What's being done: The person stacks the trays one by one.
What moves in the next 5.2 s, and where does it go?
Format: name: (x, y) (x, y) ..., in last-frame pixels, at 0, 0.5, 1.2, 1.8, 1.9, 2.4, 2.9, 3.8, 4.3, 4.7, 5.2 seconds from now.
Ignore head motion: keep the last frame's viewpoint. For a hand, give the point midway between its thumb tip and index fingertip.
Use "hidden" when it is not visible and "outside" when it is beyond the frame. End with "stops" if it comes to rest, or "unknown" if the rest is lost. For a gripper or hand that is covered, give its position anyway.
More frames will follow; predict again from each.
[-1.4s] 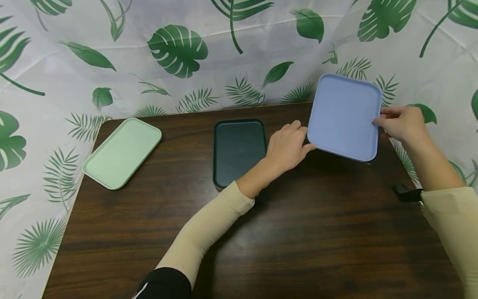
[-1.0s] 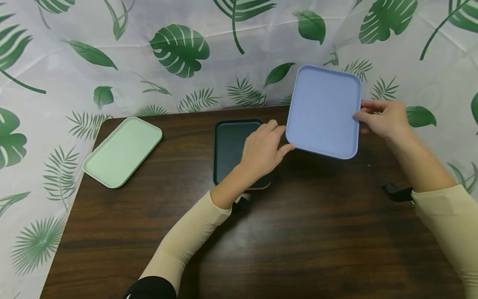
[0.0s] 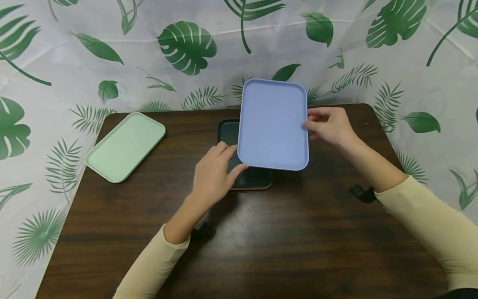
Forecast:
light blue tray: (273, 125) (255, 139) (245, 150) stops
left hand: (245, 158) (229, 172) (222, 181) (222, 181) (221, 180) (221, 179) (221, 179) (213, 180) (170, 177) (120, 167) (92, 155)
right hand: (306, 120) (284, 131) (273, 142) (271, 143) (271, 143) (271, 143) (272, 143) (272, 142) (266, 128) (226, 139) (174, 172)

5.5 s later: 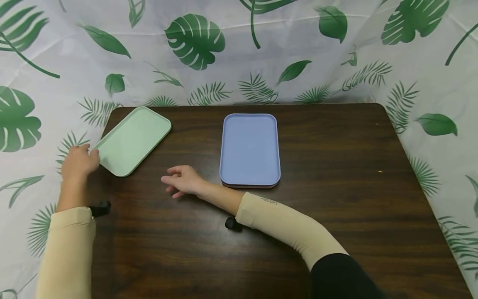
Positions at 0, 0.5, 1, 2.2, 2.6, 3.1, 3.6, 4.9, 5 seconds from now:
mint green tray: (131, 141) (133, 141) (134, 140) (146, 143) (150, 144) (148, 136) (149, 121) (226, 122) (232, 125)
left hand: (94, 145) (96, 147) (98, 144) (112, 158) (116, 160) (114, 156) (118, 145) (190, 148) (196, 151)
right hand: (167, 175) (157, 174) (154, 171) (162, 168) (167, 166) (169, 162) (177, 149) (262, 155) (267, 158)

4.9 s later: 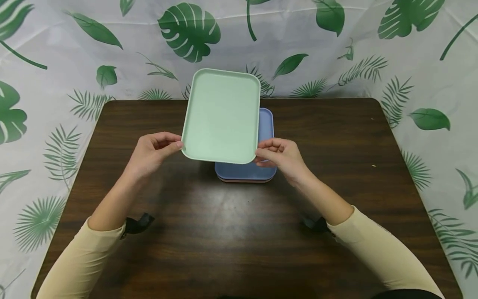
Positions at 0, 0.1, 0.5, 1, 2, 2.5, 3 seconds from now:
mint green tray: (222, 115) (228, 119) (242, 128) (247, 138) stops
left hand: (185, 143) (191, 145) (209, 156) (218, 164) stops
right hand: (258, 150) (263, 153) (277, 159) (281, 165) stops

